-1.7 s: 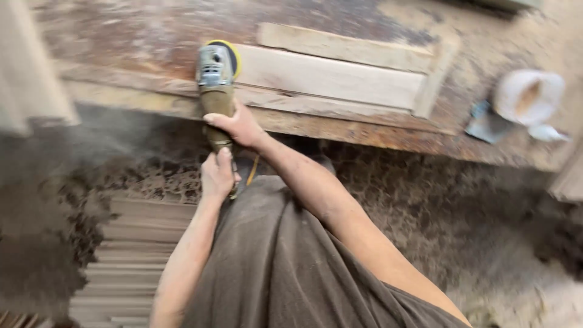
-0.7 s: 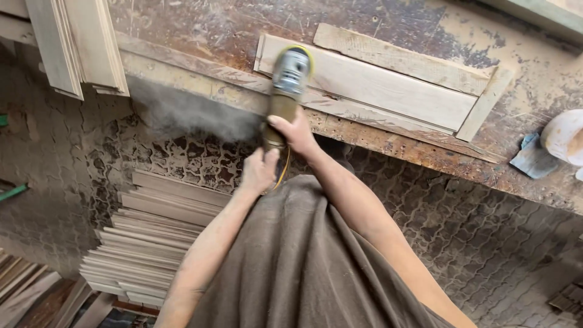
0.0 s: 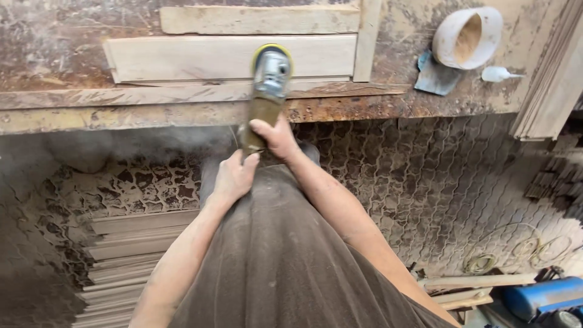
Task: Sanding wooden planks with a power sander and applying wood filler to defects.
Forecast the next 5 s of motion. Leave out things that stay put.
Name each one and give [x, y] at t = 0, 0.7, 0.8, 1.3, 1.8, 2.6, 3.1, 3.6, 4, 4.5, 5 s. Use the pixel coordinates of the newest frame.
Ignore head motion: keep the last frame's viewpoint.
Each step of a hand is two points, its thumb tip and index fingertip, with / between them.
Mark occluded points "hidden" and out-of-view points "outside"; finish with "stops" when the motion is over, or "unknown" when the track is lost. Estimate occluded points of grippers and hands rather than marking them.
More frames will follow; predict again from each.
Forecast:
power sander with yellow disc: [267, 98] [236, 118] [207, 125] [217, 126] [194, 164] [147, 263] [186, 234] [171, 226] [160, 217] [148, 182] [150, 177]
pale grooved wooden plank: [231, 58] [231, 58] [231, 58] [231, 58] [231, 58] [186, 106] [179, 120] [179, 117] [179, 117] [161, 120] [145, 123]
left hand: [255, 155]/[249, 157] [241, 176]/[241, 181] [223, 180]/[223, 180] [228, 183]/[232, 185] [213, 187]/[197, 163] [166, 266]/[145, 253] [205, 234]/[186, 234] [171, 220]/[172, 228] [181, 217]/[164, 217] [167, 190]/[148, 190] [173, 189]/[155, 187]
right hand: [252, 125]/[252, 114] [228, 148]/[229, 140] [198, 156]/[200, 143] [210, 158]/[212, 144] [222, 194]/[213, 157] [243, 98]/[257, 74] [199, 105]/[199, 89] [233, 212]/[216, 193] [238, 172]/[203, 139] [245, 147]/[213, 111] [242, 143]/[206, 110]

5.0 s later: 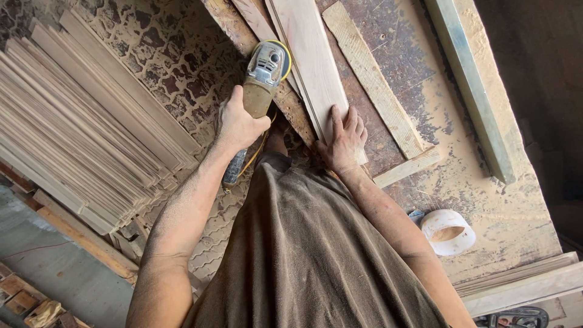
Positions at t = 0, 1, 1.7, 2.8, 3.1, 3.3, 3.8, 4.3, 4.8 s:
power sander with yellow disc: [259, 92] [227, 121] [87, 120] [53, 48] outside outside [340, 100] [394, 191] [407, 166]
pale grooved wooden plank: [313, 68] [339, 61] [348, 18] outside outside stops
left hand: [262, 119]/[248, 99] [249, 145]/[225, 123] [124, 130]/[89, 116] [92, 61]/[64, 63] [69, 30]/[30, 3] outside [321, 116]/[341, 114] [312, 132]/[315, 127] [165, 61]/[154, 52]
right hand: [318, 146]/[335, 106] [247, 200]/[241, 157] [344, 70]/[390, 37] outside outside [136, 66]/[135, 39] [252, 139]/[258, 131] [340, 187]/[336, 195] [357, 169]/[360, 176]

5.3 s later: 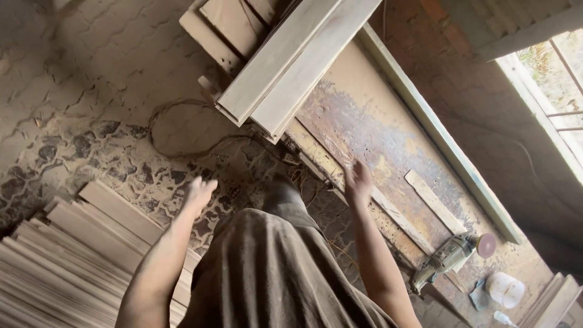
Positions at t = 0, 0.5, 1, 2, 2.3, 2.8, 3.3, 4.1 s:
pale grooved wooden plank: [317, 64] [312, 85] [316, 94] hidden hidden hidden hidden hidden
stack of pale wooden planks: [287, 53] [283, 64] [291, 71] [296, 79] [293, 74] [232, 59] [249, 52] [94, 236]
left hand: [215, 183]/[199, 176] [200, 101]/[199, 109] [235, 62]/[221, 43] [279, 65]/[263, 63] [275, 65]/[253, 50] [221, 28]/[211, 19] [244, 39]/[222, 13] [38, 225]/[47, 215]
right hand: [344, 168]/[356, 161] [291, 68]/[290, 70] [287, 64]/[290, 71] [298, 59]/[290, 68] [290, 55]/[286, 66] [229, 64]/[215, 77] [231, 69]/[211, 76] [95, 161]/[94, 170]

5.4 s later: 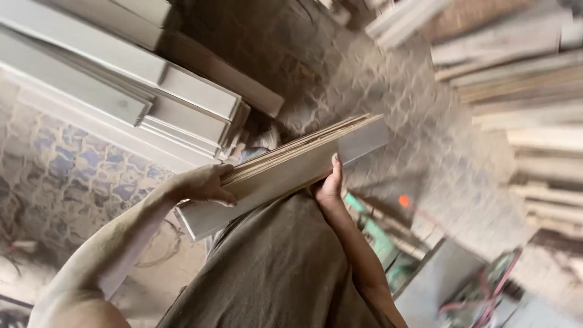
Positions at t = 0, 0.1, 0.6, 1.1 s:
stack of pale wooden planks: [282, 175] [299, 143] [324, 145] [519, 208]
left hand: [236, 204]/[237, 181] [246, 168]/[251, 147] [276, 175]/[278, 137] [428, 248]/[437, 213]
right hand: [336, 155]/[323, 146] [353, 127]/[341, 121] [389, 135]/[385, 122] [538, 216]/[552, 185]

